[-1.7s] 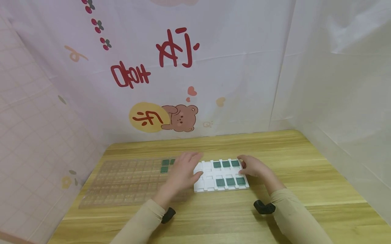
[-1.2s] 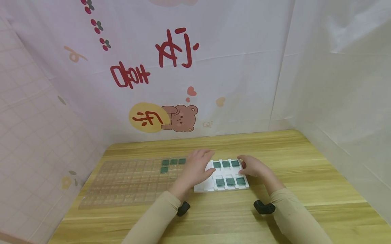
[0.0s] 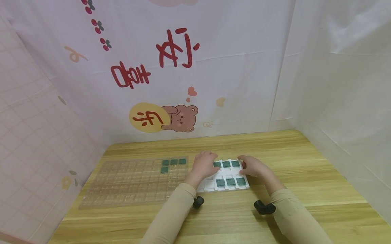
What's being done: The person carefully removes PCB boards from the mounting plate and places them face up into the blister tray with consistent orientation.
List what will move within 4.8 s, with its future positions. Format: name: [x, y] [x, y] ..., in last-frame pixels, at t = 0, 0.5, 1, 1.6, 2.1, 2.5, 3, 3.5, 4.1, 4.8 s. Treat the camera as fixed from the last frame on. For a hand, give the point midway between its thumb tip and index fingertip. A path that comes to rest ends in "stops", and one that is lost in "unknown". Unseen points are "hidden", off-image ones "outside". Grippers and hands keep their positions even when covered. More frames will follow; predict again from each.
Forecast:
small green square PCB: [218, 165] [218, 165] [218, 165] [218, 165] [218, 164] [218, 164] [218, 164] [218, 162] [217, 161] [195, 163]
left hand: [219, 163] [218, 165] [219, 167] [218, 167] [218, 167] [218, 167] [219, 165] [221, 164] [220, 163] [197, 165]

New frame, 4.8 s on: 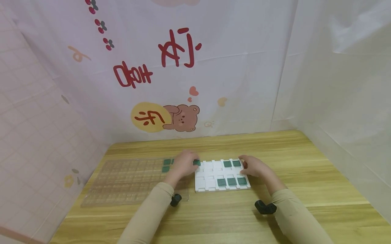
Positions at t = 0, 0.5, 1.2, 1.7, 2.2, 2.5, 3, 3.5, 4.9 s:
small green square PCB: [197, 163] [184, 162] [176, 164] [175, 165] [175, 166] [175, 167] [175, 167] [176, 168] hidden
left hand: [199, 165] [184, 166] [176, 168] [175, 168] [175, 170] [175, 170] [176, 170] [176, 167] [204, 163]

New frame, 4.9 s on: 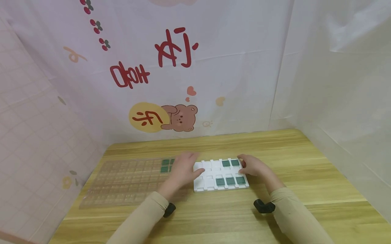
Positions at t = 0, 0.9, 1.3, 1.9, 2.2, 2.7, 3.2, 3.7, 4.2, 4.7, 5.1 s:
left hand: [202, 163] [222, 175] [223, 180] [221, 184] [220, 185] [220, 185] [220, 185] [219, 185] [219, 186] [221, 184] [223, 182]

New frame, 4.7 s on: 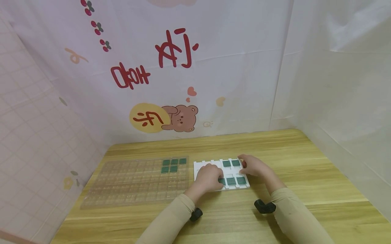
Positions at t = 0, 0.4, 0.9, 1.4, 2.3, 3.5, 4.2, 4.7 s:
small green square PCB: [222, 181] [222, 180] [223, 180] [213, 173] [190, 164] [183, 164] stops
left hand: [221, 185] [223, 182] [224, 182] [215, 176] [191, 167] [183, 167] [182, 170] [182, 170]

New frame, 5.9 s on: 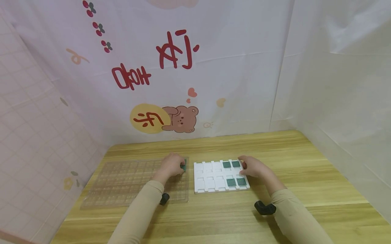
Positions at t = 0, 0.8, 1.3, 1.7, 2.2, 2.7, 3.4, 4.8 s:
left hand: [182, 171] [184, 168] [187, 158] [194, 155] [204, 156] [216, 160] [225, 160] [229, 164]

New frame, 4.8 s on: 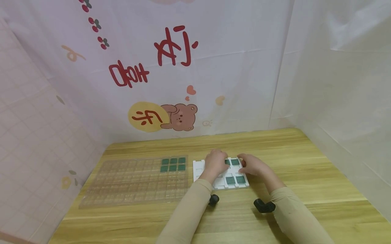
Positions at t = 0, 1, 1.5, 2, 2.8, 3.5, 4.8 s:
small green square PCB: [227, 162] [227, 162] [227, 162] [227, 162] [229, 160] [220, 162] [189, 165]
left hand: [228, 162] [228, 164] [228, 164] [229, 164] [232, 162] [223, 163] [191, 166]

